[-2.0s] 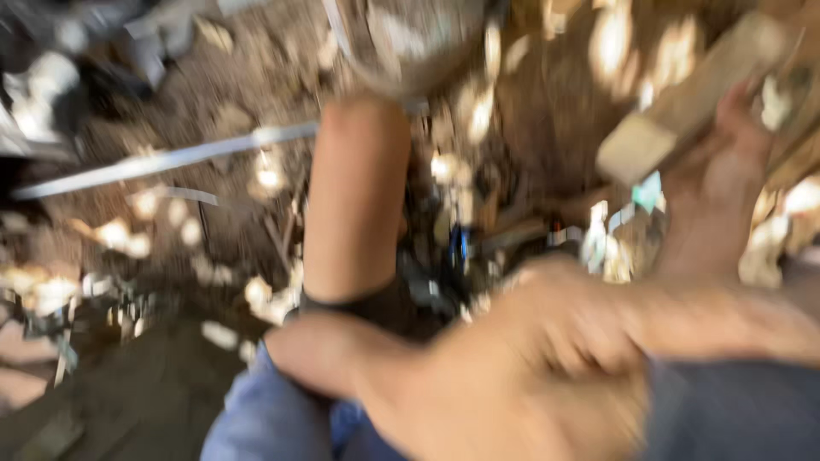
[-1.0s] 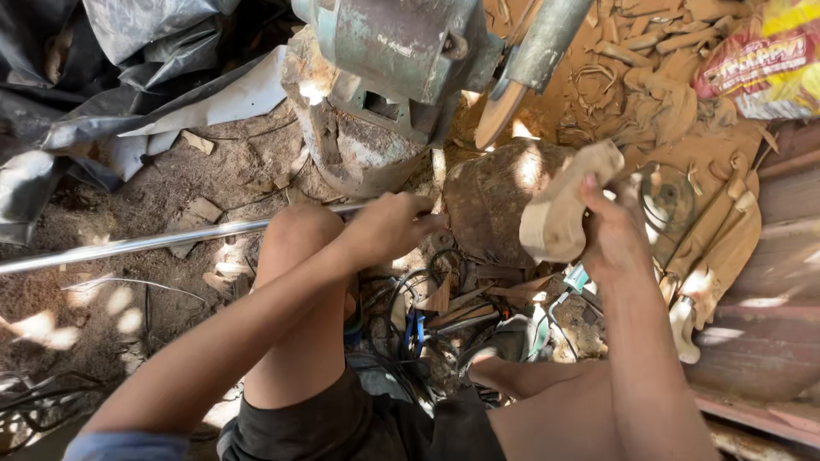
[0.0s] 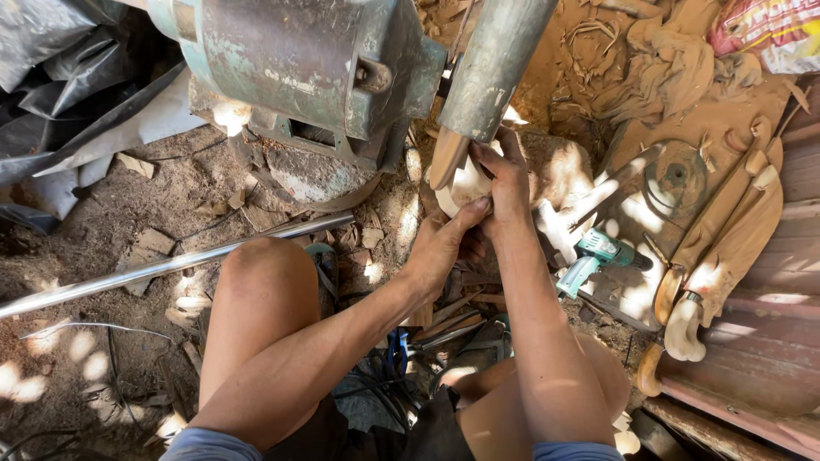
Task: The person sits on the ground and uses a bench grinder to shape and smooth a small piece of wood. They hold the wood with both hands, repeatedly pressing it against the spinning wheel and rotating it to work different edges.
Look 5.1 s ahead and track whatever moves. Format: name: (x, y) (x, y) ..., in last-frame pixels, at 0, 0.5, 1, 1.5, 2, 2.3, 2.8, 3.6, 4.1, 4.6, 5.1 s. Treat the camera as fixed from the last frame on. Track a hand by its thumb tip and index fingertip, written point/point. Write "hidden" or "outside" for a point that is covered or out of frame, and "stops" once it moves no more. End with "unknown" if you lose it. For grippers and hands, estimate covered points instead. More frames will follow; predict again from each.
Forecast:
curved pale wooden block: (466, 179) (471, 175) (464, 180) (458, 191) (463, 185) (466, 182) (456, 198) (449, 199) (462, 193) (512, 210) (551, 219)
left hand: (482, 204)/(484, 224) (482, 194)/(482, 212) (476, 199)/(479, 219) (471, 216)/(475, 237) (471, 206)/(471, 224) (473, 201)/(473, 223) (467, 224)/(470, 238) (462, 225)/(464, 242) (476, 228)/(466, 228) (514, 283)/(478, 230) (549, 305)/(532, 244)
right hand: (478, 143)/(482, 121) (485, 140)/(490, 126) (475, 142)/(479, 121) (473, 150)/(473, 135) (479, 148)/(484, 133) (482, 146)/(487, 133) (473, 157)/(473, 138) (471, 158)/(471, 143) (487, 158)/(487, 144) (552, 174)/(538, 165) (594, 188)/(549, 177)

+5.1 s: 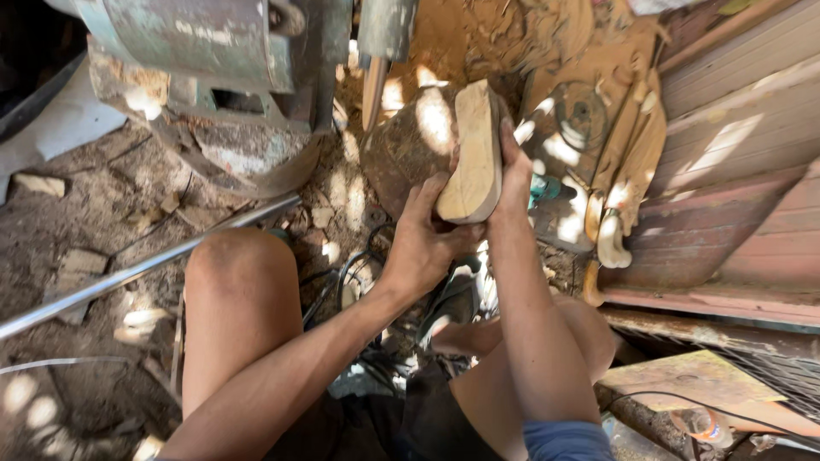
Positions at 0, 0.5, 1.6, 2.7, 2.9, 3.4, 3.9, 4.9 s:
curved pale wooden block: (474, 154) (456, 149) (400, 133) (422, 146) (438, 147) (435, 145) (391, 160) (389, 138)
left hand: (483, 231)/(460, 178) (468, 217)/(436, 174) (414, 157)/(396, 142) (432, 208)/(409, 173) (443, 215)/(414, 171) (442, 207)/(404, 172) (414, 203)/(393, 184) (413, 164)/(389, 150)
right hand: (508, 119)/(468, 118) (487, 117)/(459, 117) (418, 88)/(403, 101) (445, 115)/(441, 91) (473, 116)/(456, 90) (466, 116)/(434, 105) (410, 137)/(404, 103) (405, 95)/(409, 63)

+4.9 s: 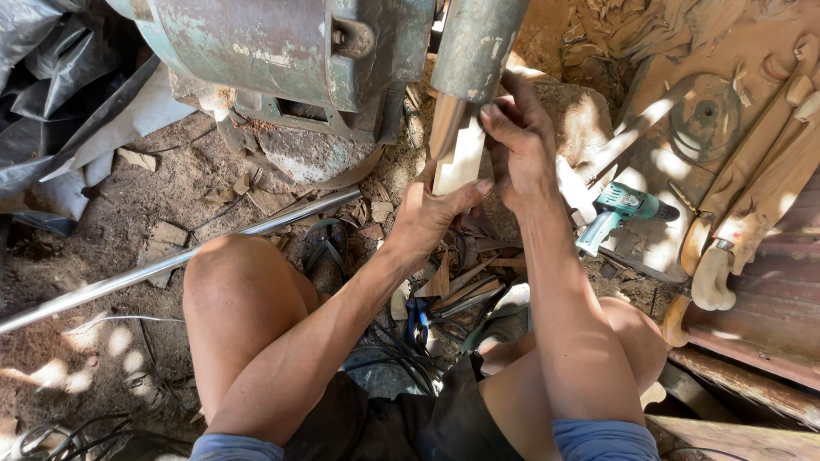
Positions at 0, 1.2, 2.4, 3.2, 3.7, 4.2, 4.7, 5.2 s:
curved pale wooden block: (463, 156) (460, 169) (479, 165) (472, 154) (458, 175) (462, 180) (466, 160) (468, 159)
left hand: (486, 193)/(460, 165) (483, 209)/(473, 185) (493, 208)/(459, 178) (496, 189)/(476, 161) (481, 214)/(471, 180) (488, 231)/(477, 204) (491, 200)/(479, 181) (493, 191)/(483, 179)
right hand: (487, 113)/(496, 70) (484, 131)/(490, 88) (506, 114)/(506, 85) (498, 86)/(487, 83) (484, 107)/(471, 98) (496, 118)/(482, 101) (499, 99)/(497, 69) (498, 91)/(488, 90)

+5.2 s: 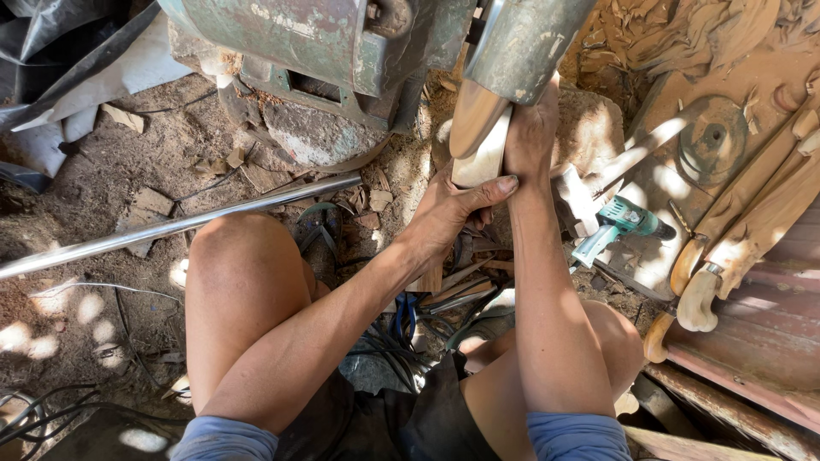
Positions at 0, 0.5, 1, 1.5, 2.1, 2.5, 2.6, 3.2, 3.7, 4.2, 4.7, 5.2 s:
curved pale wooden block: (484, 154) (474, 170) (470, 183) (476, 170) (499, 149) (497, 152) (495, 153) (492, 160) (497, 154) (502, 149) (485, 166) (492, 157)
left hand: (512, 191)/(497, 176) (501, 220)/(487, 188) (500, 250)/(483, 234) (511, 227)/(495, 207) (525, 188)/(502, 166) (520, 179)/(508, 178) (518, 179)/(506, 179) (512, 206)/(502, 192) (516, 186)/(508, 181) (519, 173)/(512, 180) (506, 204)/(498, 189) (509, 197)/(498, 183)
right hand: (523, 84)/(510, 81) (520, 106)/(511, 80) (512, 138)/(516, 104) (516, 114)/(510, 103) (520, 89)/(500, 89) (522, 82)/(503, 95) (524, 79)/(507, 84) (522, 96)/(520, 76) (520, 91)/(509, 81) (531, 88)/(510, 92) (523, 94)/(509, 80) (531, 95)/(514, 101)

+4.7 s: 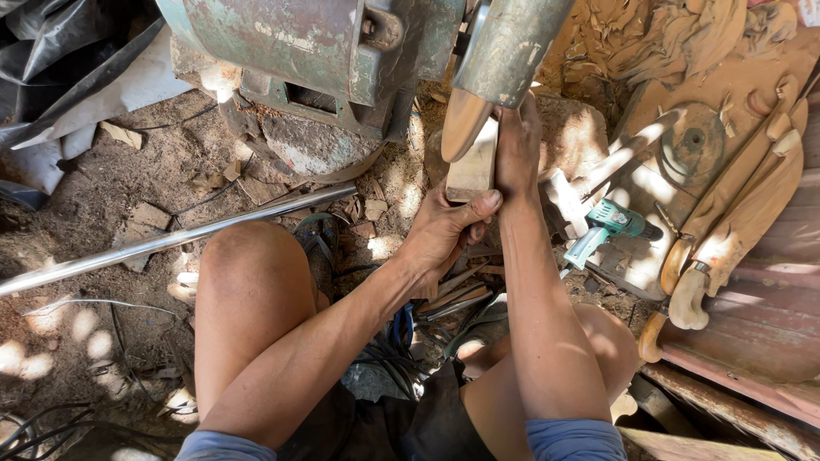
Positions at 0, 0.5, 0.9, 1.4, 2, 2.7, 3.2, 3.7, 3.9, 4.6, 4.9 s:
curved pale wooden block: (475, 164) (482, 155) (490, 156) (489, 152) (468, 185) (465, 183) (472, 178) (479, 164) (486, 159) (494, 150) (489, 152)
left hand: (497, 198)/(489, 185) (500, 192)/(489, 180) (508, 181)/(499, 177) (506, 183)/(497, 173) (489, 238)/(482, 213) (484, 247)/(476, 220) (501, 228)/(489, 205) (503, 197)/(491, 186) (506, 188)/(494, 183) (509, 176)/(504, 176) (503, 182)/(497, 177)
right hand: (509, 93)/(496, 82) (517, 95)/(501, 102) (520, 88)/(505, 89) (511, 88)/(500, 90) (510, 127)/(503, 96) (491, 147)/(488, 108) (510, 122)/(500, 98) (513, 100)/(496, 93) (502, 98)/(496, 96) (531, 88)/(506, 96) (522, 90)/(500, 103)

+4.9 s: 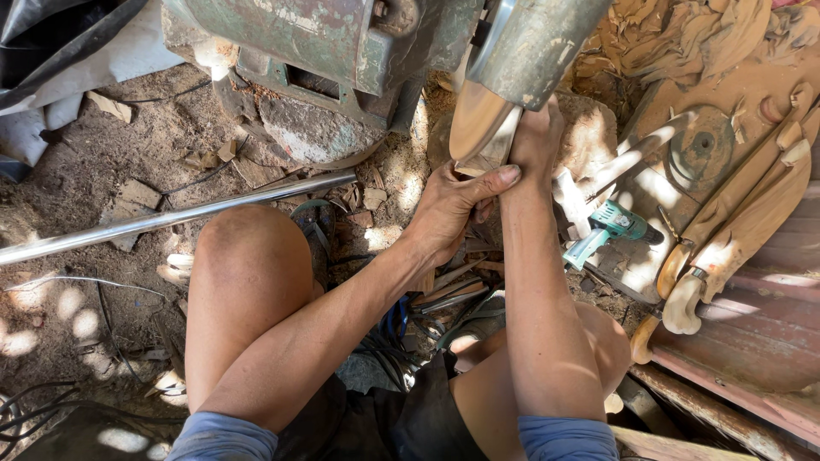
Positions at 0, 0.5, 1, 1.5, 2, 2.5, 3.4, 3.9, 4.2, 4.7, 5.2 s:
curved pale wooden block: (497, 146) (522, 195) (505, 220) (492, 170) (497, 168) (500, 171) (494, 181) (496, 189) (494, 182) (490, 172) (490, 191)
left hand: (511, 179)/(504, 174) (499, 263)/(496, 216) (465, 240)/(476, 199) (500, 202)/(488, 159) (514, 193)/(501, 157) (516, 192)/(505, 163) (511, 202)/(502, 178) (517, 206)/(519, 214) (513, 206)/(507, 186) (502, 206)/(479, 165) (508, 214)/(509, 210)
right hand: (537, 82)/(512, 95) (547, 152)/(515, 150) (553, 197)/(500, 206) (531, 188)/(518, 159) (535, 160)/(523, 140) (537, 155)/(524, 142) (530, 162)/(523, 148) (528, 148)/(520, 143) (530, 160)/(523, 144) (525, 183)/(524, 159) (522, 161)/(519, 148)

